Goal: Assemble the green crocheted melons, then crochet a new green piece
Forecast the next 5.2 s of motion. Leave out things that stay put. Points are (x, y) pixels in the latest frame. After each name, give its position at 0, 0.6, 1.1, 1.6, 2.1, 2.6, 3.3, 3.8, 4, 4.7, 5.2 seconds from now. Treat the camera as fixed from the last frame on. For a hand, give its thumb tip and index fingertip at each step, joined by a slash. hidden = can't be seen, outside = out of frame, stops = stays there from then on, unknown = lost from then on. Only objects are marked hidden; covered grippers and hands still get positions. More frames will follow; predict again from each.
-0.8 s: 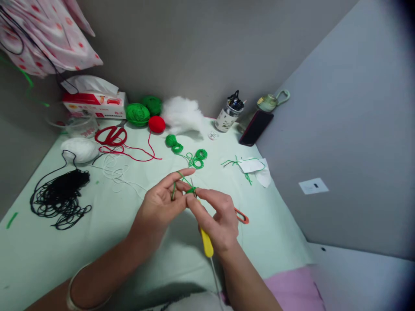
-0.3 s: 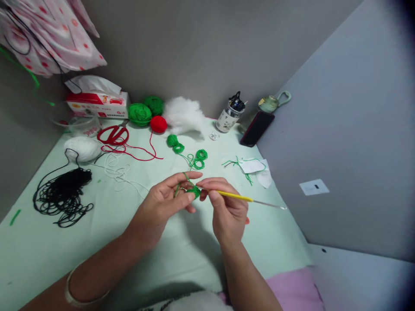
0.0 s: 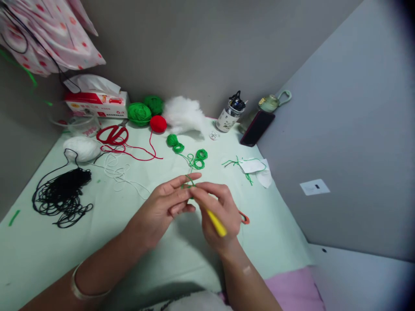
yellow-handled crochet hook: (216, 223) (234, 183) (207, 232) (234, 201) (244, 190) (243, 192) (240, 210) (239, 213) (238, 209) (234, 199) (237, 188)
small green crochet piece in progress: (190, 187) (195, 191) (192, 191) (192, 189) (187, 187) (190, 189) (192, 191) (194, 193) stops
left hand: (196, 184)/(199, 174) (196, 188)/(201, 178) (199, 190)/(195, 167) (199, 192)/(200, 173) (191, 183)/(194, 170) (195, 186)/(193, 184) (197, 188)/(193, 186) (200, 189)/(197, 184) (200, 188)/(198, 173) (202, 195)/(196, 167) (199, 190)/(198, 168)
right hand: (202, 199)/(192, 191) (220, 180)/(212, 184) (198, 203)/(186, 196) (205, 193)/(197, 190) (225, 187)/(217, 185) (220, 187)/(213, 187) (212, 198)/(206, 194) (210, 199)/(204, 196) (210, 196)/(204, 194) (210, 194)/(202, 192) (219, 185)/(211, 185)

